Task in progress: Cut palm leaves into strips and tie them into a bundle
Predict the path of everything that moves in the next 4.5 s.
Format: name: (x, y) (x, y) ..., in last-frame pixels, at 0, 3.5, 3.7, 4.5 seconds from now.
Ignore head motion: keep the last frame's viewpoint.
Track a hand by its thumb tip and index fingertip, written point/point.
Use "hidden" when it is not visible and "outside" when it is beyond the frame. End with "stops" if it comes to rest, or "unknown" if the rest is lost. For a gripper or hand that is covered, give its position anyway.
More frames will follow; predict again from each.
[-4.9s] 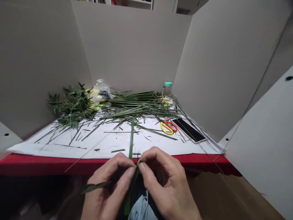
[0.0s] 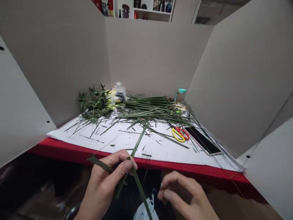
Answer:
small bunch of green palm leaf strips: (104, 166) (109, 143) (113, 143) (123, 154)
long green palm leaf strip: (136, 177) (123, 138) (126, 143) (180, 140)
left hand: (133, 158)/(131, 173) (124, 131)/(121, 139) (129, 134)/(126, 141) (136, 137)/(135, 150)

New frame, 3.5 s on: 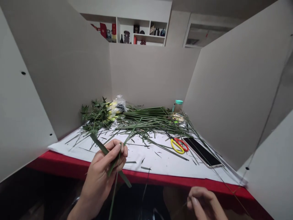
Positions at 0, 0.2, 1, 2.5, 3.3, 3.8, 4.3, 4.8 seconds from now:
small bunch of green palm leaf strips: (108, 155) (112, 155) (121, 166) (113, 168) (119, 164) (117, 170) stops
long green palm leaf strip: (121, 150) (125, 155) (174, 152) (144, 167) (143, 170) (137, 171) (140, 168) (141, 167)
left hand: (122, 143)/(119, 151) (127, 146)/(124, 153) (134, 149)/(133, 161) (134, 154)/(133, 160) (136, 154)/(134, 157) (136, 159)/(137, 160) (139, 162)/(141, 166) (139, 164)/(140, 166)

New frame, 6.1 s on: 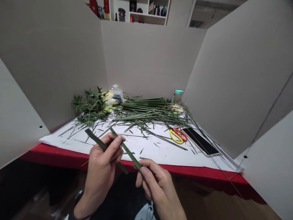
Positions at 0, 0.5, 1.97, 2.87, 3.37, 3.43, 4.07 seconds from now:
small bunch of green palm leaf strips: (104, 148) (107, 165) (131, 178) (142, 161) (136, 151) (135, 152) (138, 156)
long green palm leaf strip: (130, 155) (144, 161) (153, 171) (153, 159) (146, 179) (145, 178) (148, 178)
left hand: (125, 136)/(122, 142) (127, 161)/(124, 171) (151, 179)/(154, 195) (143, 166)/(146, 177) (140, 154)/(138, 156) (142, 156)/(141, 155) (152, 170)/(151, 169)
right hand: (140, 164)/(135, 170) (163, 149)/(163, 155) (156, 151)/(154, 165) (166, 148)/(161, 155) (148, 153)/(151, 162) (148, 154)/(152, 163) (154, 161)/(147, 161)

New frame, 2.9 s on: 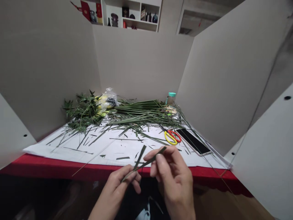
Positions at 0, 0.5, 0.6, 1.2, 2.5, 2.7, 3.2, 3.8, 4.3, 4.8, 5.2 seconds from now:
small bunch of green palm leaf strips: (136, 165) (130, 156) (129, 156) (132, 161) (124, 168) (124, 170) (123, 165) (128, 168) (130, 167) (132, 177) (128, 174)
long green palm leaf strip: (146, 163) (140, 184) (139, 184) (142, 182) (139, 175) (138, 173) (138, 182) (137, 189) (139, 189) (151, 186) (148, 182)
left hand: (138, 171)/(140, 182) (134, 159)/(133, 160) (136, 161)/(135, 159) (146, 174)/(145, 173) (137, 172)/(136, 166) (137, 172)/(136, 168) (140, 176)/(135, 173) (141, 173)/(140, 172) (144, 175)/(143, 185) (148, 199)/(144, 205) (148, 195)/(138, 205)
right hand: (159, 151)/(154, 158) (142, 157)/(145, 166) (141, 158)/(146, 167) (147, 165)/(141, 166) (140, 168)/(136, 164) (140, 169)/(135, 165) (138, 170)/(134, 168) (143, 168)/(142, 173) (148, 166)/(143, 168) (162, 154)/(159, 156) (157, 157)/(156, 164)

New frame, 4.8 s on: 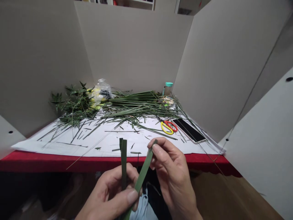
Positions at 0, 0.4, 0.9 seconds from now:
small bunch of green palm leaf strips: (124, 168) (120, 166) (113, 169)
long green palm leaf strip: (142, 176) (139, 172) (146, 166)
left hand: (139, 189)/(136, 194) (139, 184)/(130, 194) (129, 191)/(127, 199)
right hand: (153, 144)/(151, 146) (148, 148)/(148, 154) (168, 131)/(166, 132)

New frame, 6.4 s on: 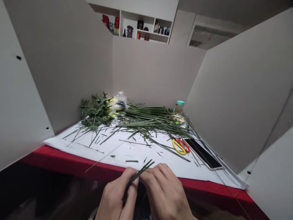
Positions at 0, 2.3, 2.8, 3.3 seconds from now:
small bunch of green palm leaf strips: (136, 176) (90, 168) (139, 175) (143, 183)
long green palm leaf strip: hidden (179, 191) (158, 185) (159, 185)
left hand: (135, 181)/(144, 182) (111, 177)/(107, 172) (162, 189)/(155, 204) (162, 192)/(158, 215)
right hand: (149, 181)/(140, 178) (193, 146)/(192, 142) (165, 170)/(161, 164) (161, 175)/(157, 173)

